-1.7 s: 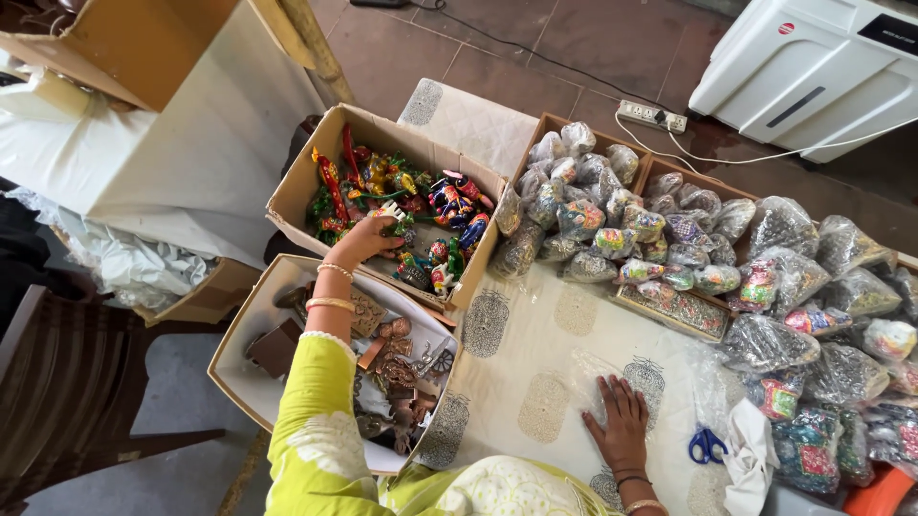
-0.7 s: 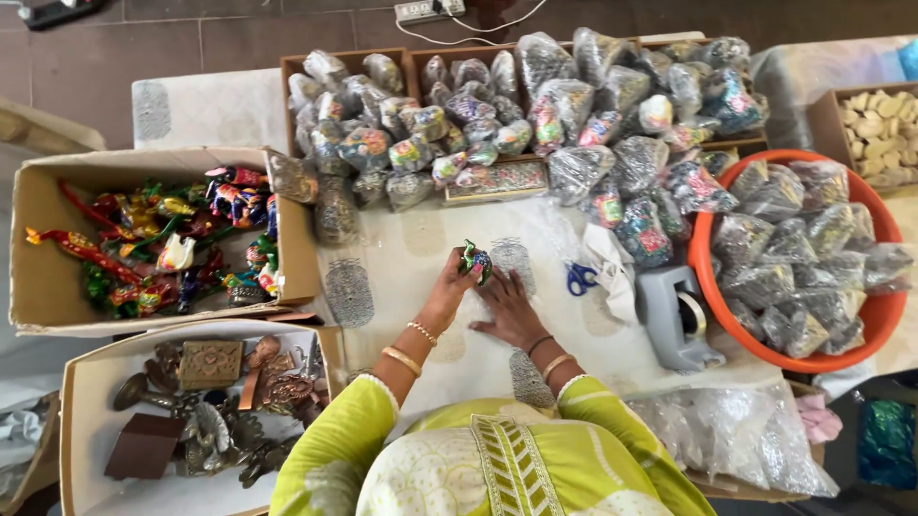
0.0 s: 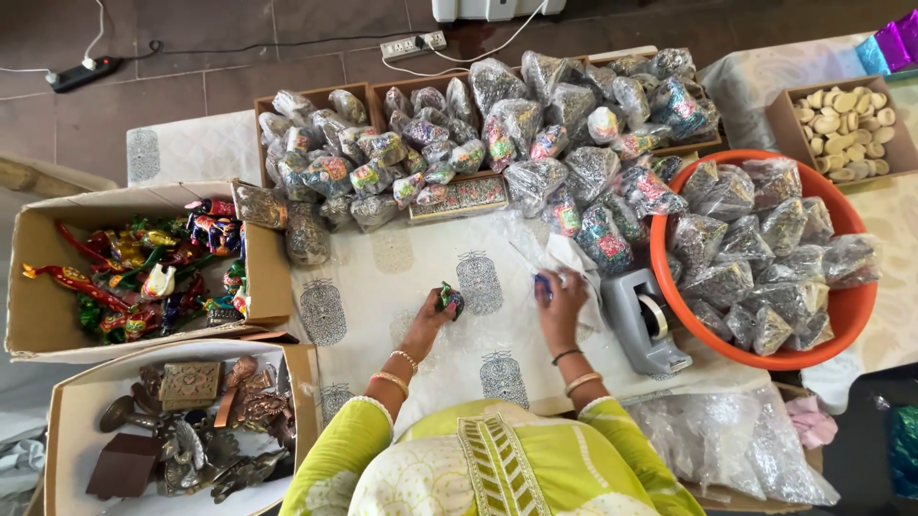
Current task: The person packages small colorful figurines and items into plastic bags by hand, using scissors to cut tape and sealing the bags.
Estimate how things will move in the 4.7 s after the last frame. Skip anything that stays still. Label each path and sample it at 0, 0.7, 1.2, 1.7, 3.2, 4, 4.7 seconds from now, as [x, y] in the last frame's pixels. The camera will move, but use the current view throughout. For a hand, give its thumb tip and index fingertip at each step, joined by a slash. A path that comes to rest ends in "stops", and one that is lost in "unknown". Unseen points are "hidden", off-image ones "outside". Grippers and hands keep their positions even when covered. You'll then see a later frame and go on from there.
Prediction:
white wiping cloth: [574, 272] [478, 287] [436, 295] [450, 288] [435, 325] [467, 313] [563, 298]
right hand: [532, 286]/[537, 275] [494, 307]/[486, 289] [452, 312]/[436, 290] [455, 300]/[455, 284] [454, 340]/[436, 330] [452, 328]/[463, 302] [468, 346]/[470, 333]

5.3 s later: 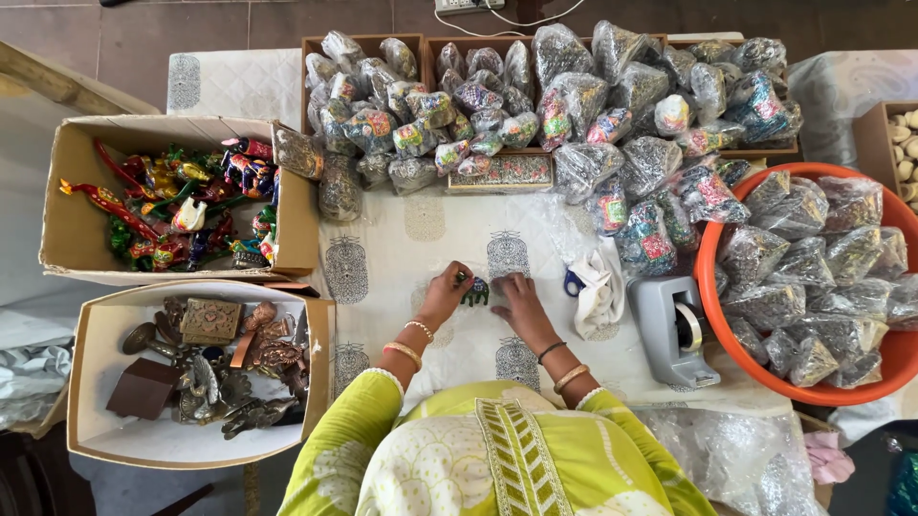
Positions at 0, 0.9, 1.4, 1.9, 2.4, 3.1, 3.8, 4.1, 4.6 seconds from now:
clear bubble wrap piece: [482, 300] [485, 294] [491, 289] [463, 292] [453, 301] [453, 301] [469, 289] [470, 290] [465, 282]
left hand: [472, 280]/[469, 275] [474, 305]/[467, 272] [474, 309]/[469, 285] [453, 308]/[453, 286] [442, 289]/[427, 263] [436, 267]/[430, 264] [466, 300]/[470, 295] [468, 317]/[476, 294] [470, 317]/[473, 293]
right hand: [493, 306]/[495, 281] [503, 293]/[518, 260] [495, 283]/[500, 265] [475, 293]/[473, 270] [465, 305]/[463, 274] [470, 310]/[458, 279] [472, 297]/[470, 265] [486, 297]/[482, 268] [463, 278]/[465, 259]

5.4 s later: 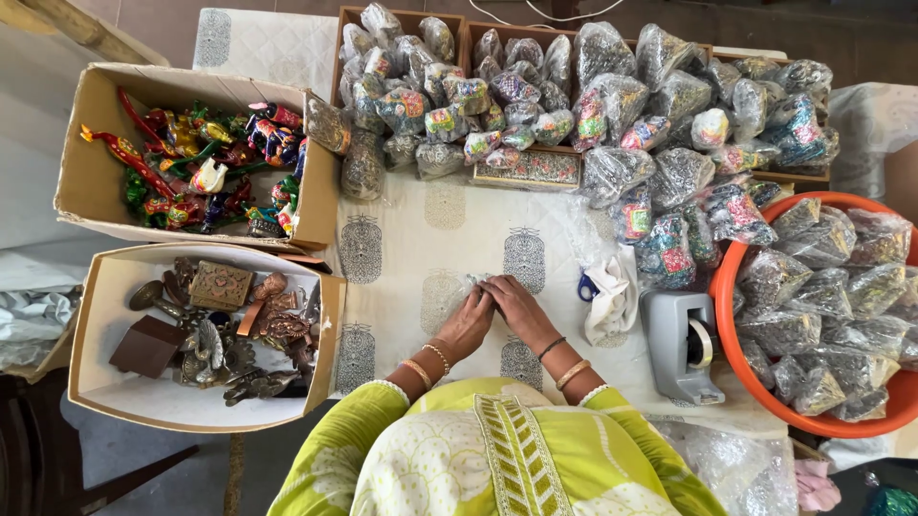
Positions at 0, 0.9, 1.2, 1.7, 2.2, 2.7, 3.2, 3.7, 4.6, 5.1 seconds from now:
small green and blue elephant figurine: [480, 288] [480, 291] [481, 289] [483, 293] [483, 292] [490, 293] stops
clear bubble wrap piece: [475, 285] [478, 285] [478, 283] [481, 286] [483, 295] [490, 295] [502, 302] [505, 301] [497, 295] [495, 294]
left hand: [480, 317]/[487, 297] [471, 297]/[470, 290] [477, 300]/[478, 292] [478, 320]/[486, 302] [472, 290]/[479, 272] [477, 296]/[485, 287] [489, 295]/[492, 289] [489, 296]/[491, 289] [491, 308]/[492, 285] [492, 304]/[493, 283]
right hand: [497, 301]/[483, 282] [493, 306]/[481, 293] [489, 304]/[485, 293] [492, 306]/[480, 286] [486, 303]/[489, 290] [491, 295]/[494, 283] [503, 317]/[517, 289] [501, 311]/[512, 287] [499, 300]/[501, 291] [496, 304]/[496, 293]

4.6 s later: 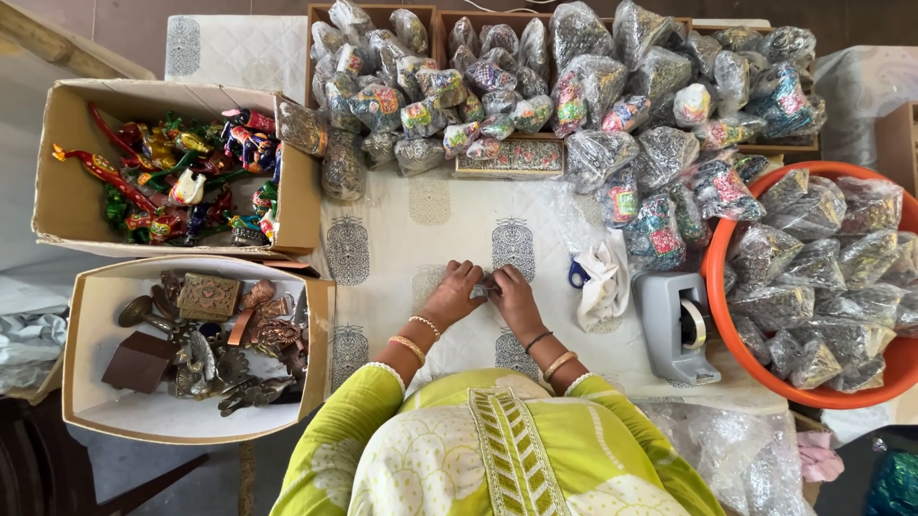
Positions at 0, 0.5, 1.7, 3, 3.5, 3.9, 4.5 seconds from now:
left hand: [482, 301]/[482, 278] [484, 297]/[482, 275] [480, 298]/[483, 273] [469, 280]/[472, 275] [469, 279]/[471, 274] [464, 280]/[482, 271] [471, 292]/[478, 284]

